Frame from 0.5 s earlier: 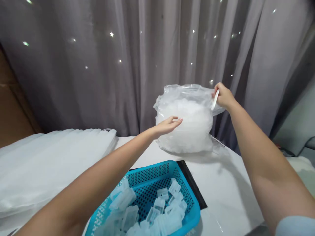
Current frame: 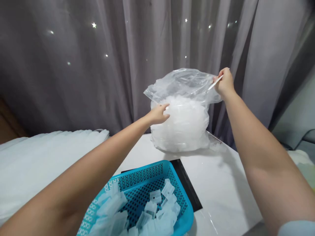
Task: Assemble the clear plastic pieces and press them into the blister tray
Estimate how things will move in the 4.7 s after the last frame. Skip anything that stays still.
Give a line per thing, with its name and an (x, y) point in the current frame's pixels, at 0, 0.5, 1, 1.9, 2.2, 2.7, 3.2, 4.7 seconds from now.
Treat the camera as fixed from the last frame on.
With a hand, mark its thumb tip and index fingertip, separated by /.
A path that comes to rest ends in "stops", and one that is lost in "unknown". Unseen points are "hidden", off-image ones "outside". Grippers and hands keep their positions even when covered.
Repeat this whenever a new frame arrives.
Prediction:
white craft knife: (216, 82) (162, 226) (164, 188) (166, 190) (168, 185) (160, 187) (164, 189) (166, 193)
clear bag of plastic pieces: (181, 117) (176, 123) stops
small clear plastic piece: hidden hidden (126, 188) (123, 184) (125, 183) (132, 191) (131, 188) (127, 192)
small clear plastic piece: hidden hidden (138, 190) (151, 183) (148, 180) (147, 176) (149, 175) (147, 184)
left hand: (170, 114)/(169, 103) (128, 230)/(133, 220) (125, 171)/(128, 178) (117, 177)/(125, 173) (119, 180)/(125, 174) (132, 193)/(129, 191) (132, 194)/(132, 186) (123, 191)/(128, 174)
right hand: (213, 77)/(218, 76) (158, 183)/(161, 185) (140, 177)/(150, 177) (144, 181)/(152, 171) (146, 174)/(154, 169) (146, 170)/(153, 171) (145, 176)/(154, 170) (135, 194)/(125, 209)

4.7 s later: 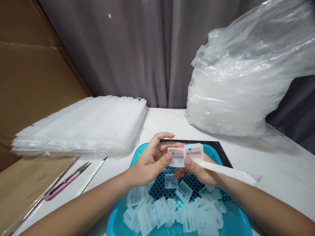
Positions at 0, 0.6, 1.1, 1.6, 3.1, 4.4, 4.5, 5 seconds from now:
white craft knife: (224, 171) (210, 180) (205, 175) outside (232, 168) (214, 195) stops
small clear plastic piece: (176, 157) (170, 159) (173, 154) outside hidden hidden hidden hidden
small clear plastic piece: (194, 154) (187, 153) (189, 150) outside hidden hidden hidden hidden
small clear plastic piece: hidden hidden hidden hidden (180, 151) (175, 162) (175, 162) (173, 166)
small clear plastic piece: hidden hidden hidden hidden (194, 155) (194, 161) (194, 161) (193, 166)
left hand: (173, 155)/(175, 138) (177, 156)/(179, 155) (171, 155)/(174, 143) (174, 160)/(180, 154) (176, 166)/(185, 147) (177, 172)/(187, 171) (177, 172)/(186, 171) (177, 173)/(181, 178)
right hand: (184, 161)/(170, 170) (175, 164)/(179, 172) (177, 153)/(179, 158) outside (196, 158)/(205, 147) (199, 183)/(202, 197) (198, 185)/(202, 197) (203, 191)/(208, 207)

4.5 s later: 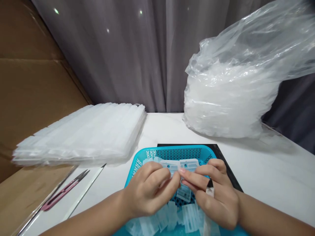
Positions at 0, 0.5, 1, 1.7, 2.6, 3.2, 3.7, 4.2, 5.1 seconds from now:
white craft knife: (210, 200) (210, 200) (211, 202) (281, 126) (196, 198) (204, 179) (202, 192) (202, 197) outside
small clear plastic piece: (170, 167) (169, 171) (170, 171) (294, 44) hidden hidden hidden hidden hidden
small clear plastic piece: (190, 165) (189, 170) (190, 170) outside hidden hidden hidden hidden hidden
small clear plastic piece: hidden hidden hidden hidden (160, 172) (159, 155) (160, 165) (164, 168) outside
small clear plastic piece: hidden hidden hidden (166, 187) (173, 181) (182, 149) (177, 160) (179, 164) hidden
left hand: (172, 177)/(180, 175) (173, 178)/(177, 183) (169, 180)/(179, 184) (160, 170)/(161, 159) (160, 176)/(162, 166) (171, 164)/(162, 143) (169, 176)/(172, 185) (176, 181)/(168, 188) (164, 168)/(170, 161)
right hand: (193, 189)/(197, 202) (197, 195)/(203, 211) (195, 190)/(186, 201) (270, 80)/(251, 93) (180, 189)/(180, 181) (187, 156)/(199, 158) (183, 172)/(198, 170) (182, 183)/(195, 181) outside

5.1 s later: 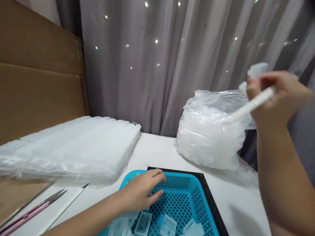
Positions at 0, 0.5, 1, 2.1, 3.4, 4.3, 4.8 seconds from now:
white craft knife: (252, 105) (208, 185) (183, 225) (206, 197) (210, 203) (201, 220) (267, 100)
small clear plastic piece: hidden (144, 202) (161, 178) (168, 179) (170, 196) (166, 194) (259, 73)
small clear plastic piece: (168, 226) (168, 226) (170, 206) (183, 183) (187, 191) (180, 200) (261, 82)
left hand: (159, 191)/(166, 185) (143, 213)/(149, 200) (165, 178)/(167, 172) (169, 191)/(174, 172) (170, 202)/(155, 184) (168, 190)/(169, 201) (159, 234)/(169, 211)
right hand: (248, 85)/(249, 85) (184, 159)/(192, 164) (171, 201)/(176, 200) (179, 180)/(189, 177) (180, 188)/(190, 186) (176, 197)/(191, 196) (257, 89)/(267, 88)

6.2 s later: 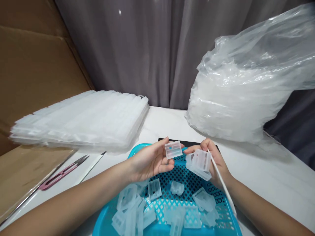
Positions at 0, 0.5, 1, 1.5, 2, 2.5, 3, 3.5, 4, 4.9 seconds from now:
white craft knife: (221, 182) (227, 183) (210, 182) (210, 192) (235, 169) (232, 187) (207, 202) (220, 195) (238, 184) (229, 195)
small clear plastic piece: (173, 150) (173, 154) (163, 161) (172, 165) (167, 158) (170, 171) (175, 177) (174, 168) (171, 164) (172, 161)
small clear plastic piece: (202, 161) (204, 161) (194, 165) (196, 169) (201, 166) (199, 169) (196, 181) (209, 165) (206, 164) (206, 161)
small clear plastic piece: (197, 170) (202, 174) (199, 173) (185, 168) (179, 154) (177, 170) (182, 180) (190, 176) (188, 167) (187, 165)
left hand: (169, 138)/(181, 147) (170, 139)/(183, 152) (173, 157)/(176, 160) (188, 170)/(186, 161) (177, 157)/(174, 145) (186, 175)/(183, 169) (192, 178)/(188, 186) (187, 172)/(180, 177) (183, 163)/(176, 171) (184, 162)/(178, 169)
right hand: (200, 159)/(205, 154) (199, 157)/(197, 149) (191, 158)/(194, 158) (187, 164)/(192, 163) (198, 144)/(197, 156) (209, 161)/(200, 159) (182, 221)/(206, 180) (211, 187)/(214, 161) (204, 150)/(209, 152) (210, 150)/(217, 162)

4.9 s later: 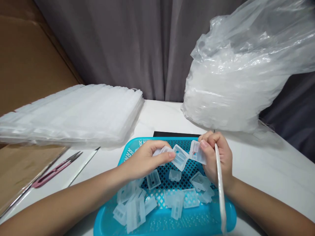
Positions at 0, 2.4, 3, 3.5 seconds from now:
white craft knife: (220, 184) (309, 63) (180, 201) (203, 168)
small clear plastic piece: hidden hidden (173, 194) (179, 149)
left hand: (176, 154)/(171, 162) outside/(186, 202) (153, 184)/(159, 180) (162, 143)/(161, 137)
right hand: (202, 141)/(209, 152) (281, 6)/(265, 47) (177, 196)/(175, 191) (177, 154)/(189, 146)

